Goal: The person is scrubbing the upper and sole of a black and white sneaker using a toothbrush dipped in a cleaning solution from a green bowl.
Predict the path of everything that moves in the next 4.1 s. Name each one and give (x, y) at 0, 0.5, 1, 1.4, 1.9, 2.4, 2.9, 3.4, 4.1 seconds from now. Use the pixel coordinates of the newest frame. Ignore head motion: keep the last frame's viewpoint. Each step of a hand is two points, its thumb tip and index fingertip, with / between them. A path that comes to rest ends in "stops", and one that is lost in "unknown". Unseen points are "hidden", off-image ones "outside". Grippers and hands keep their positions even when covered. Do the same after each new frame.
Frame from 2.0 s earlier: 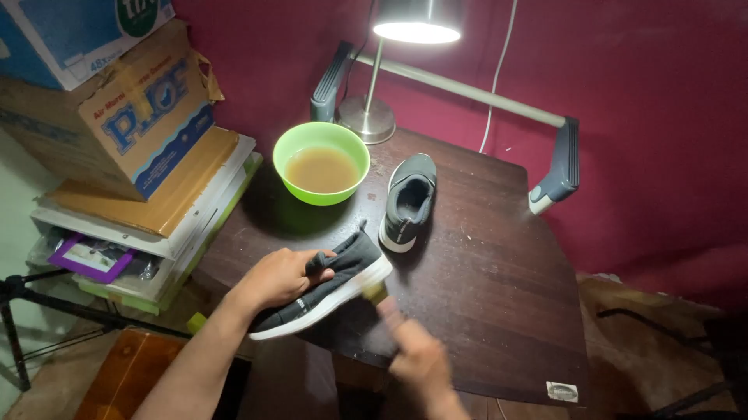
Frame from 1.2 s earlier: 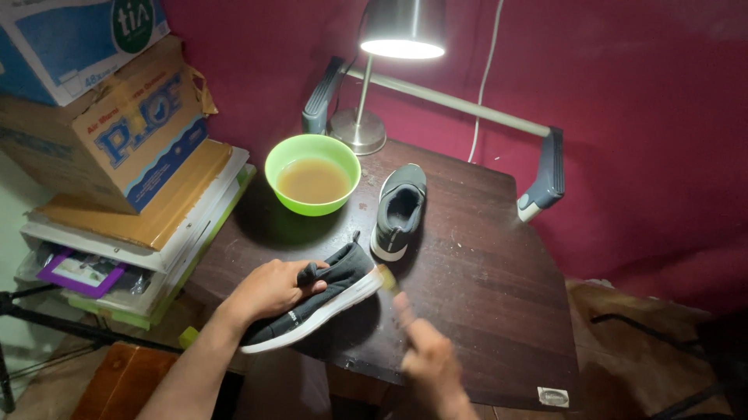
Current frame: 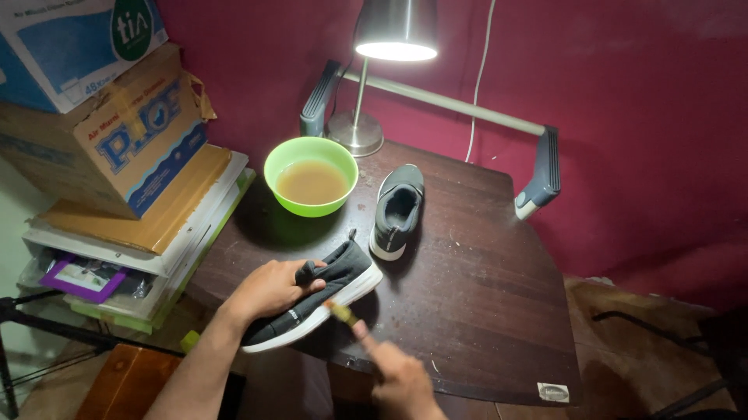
yellow toothbrush: (351, 321) (392, 271) (340, 179) (334, 179) (335, 179) (335, 181) (345, 168) (335, 177) (329, 176)
left hand: (323, 284)/(323, 268) (318, 284)/(318, 273) (305, 295)/(305, 283) (296, 294)/(299, 276) stops
right hand: (390, 373)/(362, 324) (414, 332)/(401, 277) (364, 189)/(361, 187) (357, 180)/(352, 187) (358, 178)/(352, 184) (360, 177)/(354, 181) (354, 174)/(351, 158) (366, 208)/(341, 179) (357, 207)/(334, 178)

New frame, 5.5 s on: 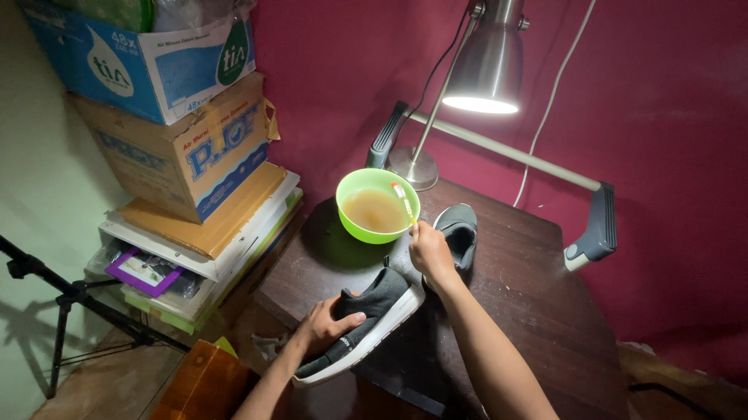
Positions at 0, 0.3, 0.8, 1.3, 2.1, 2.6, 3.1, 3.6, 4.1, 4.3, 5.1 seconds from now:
black and white sneaker: (367, 323) (367, 323) (366, 323) (367, 328) (366, 329) (370, 335) (371, 338) (370, 333) stops
yellow toothbrush: (407, 207) (424, 192) (406, 210) (443, 308) (432, 309) (409, 342) (391, 371) (377, 384) (401, 367) (430, 328) (447, 309)
left hand: (361, 315)/(363, 301) (362, 314)/(364, 300) (362, 315)/(364, 300) (364, 318)/(362, 299) (363, 320)/(365, 300) (366, 329)/(370, 308) (368, 331)/(371, 309) (367, 328)/(367, 304) (368, 330)/(369, 308) (368, 330)/(370, 309) (363, 324)/(363, 302)
right hand: (417, 224)/(410, 235) (426, 216)/(421, 224) (415, 229)/(412, 244) (452, 349)/(449, 303) (451, 358)/(440, 315) (445, 409)/(420, 347) outside/(403, 374) outside/(392, 390) (429, 411)/(410, 370) (451, 383)/(439, 334) (467, 346)/(453, 314)

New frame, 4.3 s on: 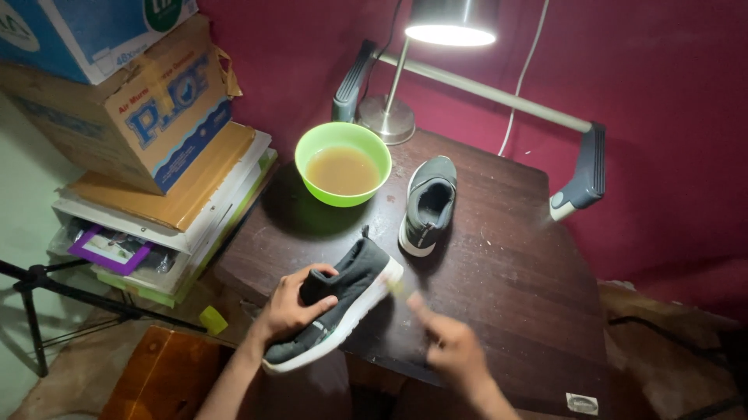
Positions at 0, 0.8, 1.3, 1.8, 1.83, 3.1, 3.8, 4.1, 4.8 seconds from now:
black and white sneaker: (339, 304) (336, 302) (344, 315) (331, 352) (328, 351) (312, 343) stops
yellow toothbrush: (403, 293) (421, 273) (410, 279) (404, 330) (392, 341) (389, 319) (383, 303) (384, 307) (390, 311)
left hand: (335, 301)/(337, 279) (331, 294)/(331, 271) (388, 245)/(373, 221) (342, 322)/(347, 260) (341, 323)/(345, 262) (341, 311)/(347, 306) (337, 314)/(339, 310) (336, 313)/(338, 309) (338, 319)/(341, 319)
right hand: (426, 347)/(413, 299) (441, 310)/(427, 278) (425, 312)/(416, 281) (451, 404)/(421, 338) (444, 403)/(414, 340) (432, 373)/(402, 325) (416, 356)/(395, 310) (410, 351)/(395, 312) (421, 364)/(400, 315)

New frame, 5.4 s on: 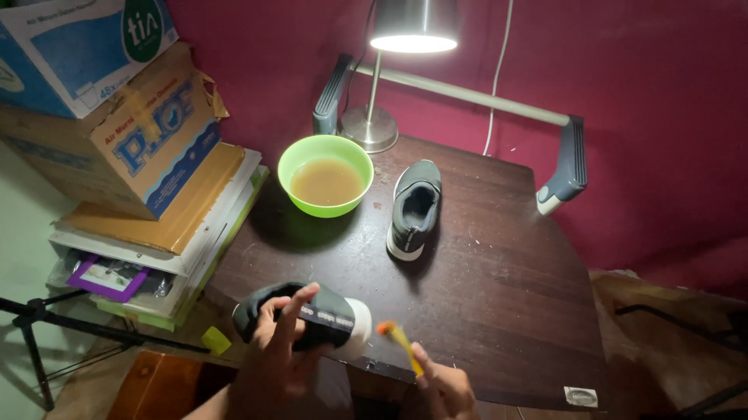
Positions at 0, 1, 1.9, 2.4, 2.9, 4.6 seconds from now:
black and white sneaker: (306, 317) (318, 332) (306, 339) (302, 341) (296, 338) (290, 334)
yellow toothbrush: (404, 344) (373, 380) (348, 355) (360, 330) hidden (289, 400)
left hand: (327, 346)/(313, 289) (321, 356)/(315, 350) (277, 363)/(287, 354) (266, 355)/(276, 343) (259, 353)/(269, 345) (256, 344)/(272, 332)
right hand: (422, 376)/(418, 348) (399, 403)/(386, 375) (365, 373)/(362, 388) (378, 370)/(368, 346) unknown

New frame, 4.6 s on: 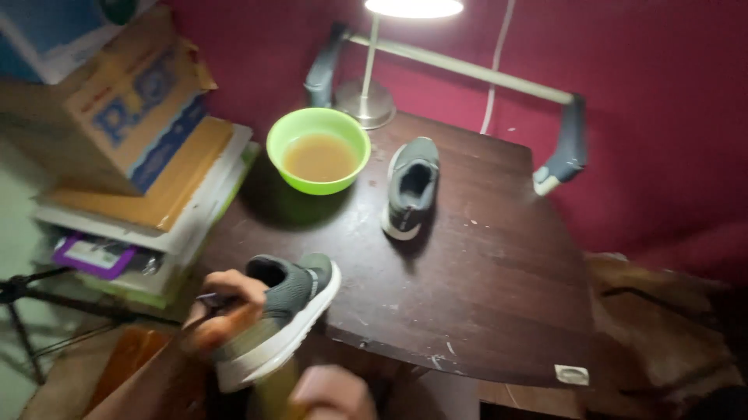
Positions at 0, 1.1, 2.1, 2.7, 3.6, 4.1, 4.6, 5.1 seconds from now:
black and white sneaker: (276, 317) (255, 310) (249, 308) (241, 307) (241, 302) (234, 304) (226, 292) (228, 292)
yellow toothbrush: (275, 385) (300, 345) (334, 302) (339, 294) (335, 298) (346, 290) (336, 290) (335, 278)
left hand: (239, 327)/(257, 315) (203, 315)/(243, 298) (190, 310)/(225, 288) (179, 309)/(217, 300) (173, 306)/(210, 300) (160, 303)/(193, 300) (147, 288)/(175, 287) (151, 289)/(179, 289)
right hand: (336, 410)/(320, 354) (332, 364)/(319, 340) (356, 369)/(341, 319) (356, 346)/(345, 302) (355, 355)/(344, 304) (365, 358)/(351, 301) (356, 340)/(344, 291) (353, 328)/(341, 282)

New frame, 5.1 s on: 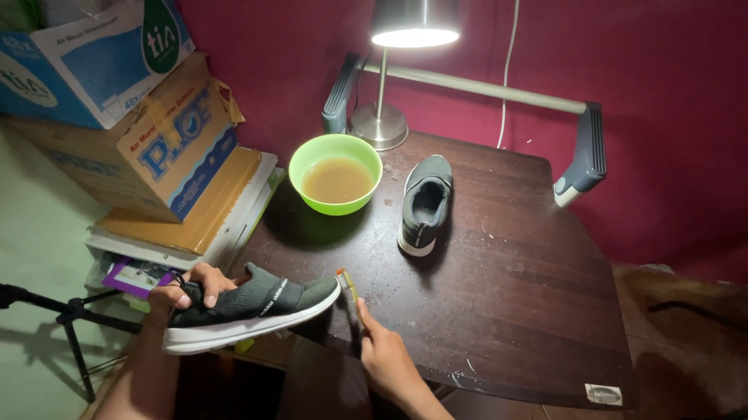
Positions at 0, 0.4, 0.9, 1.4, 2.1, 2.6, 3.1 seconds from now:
black and white sneaker: (252, 308) (254, 307) (288, 309) (316, 315) (332, 288) (324, 314) (315, 323)
yellow toothbrush: (353, 294) (349, 302) (334, 318) (412, 292) (445, 319) (324, 339) (317, 345)
left hand: (186, 306)/(210, 306) (183, 302)/(211, 299) (242, 320)/(267, 305) (278, 330)/(301, 312) (307, 298)/(268, 256) (274, 331)/(254, 305) (267, 357)/(240, 335)
right hand: (371, 342)/(359, 298) (373, 349)/(360, 302) (360, 357)/(364, 312) (418, 348)/(421, 307) (446, 374)/(455, 333) (348, 367)/(346, 367) (355, 370)/(349, 339)

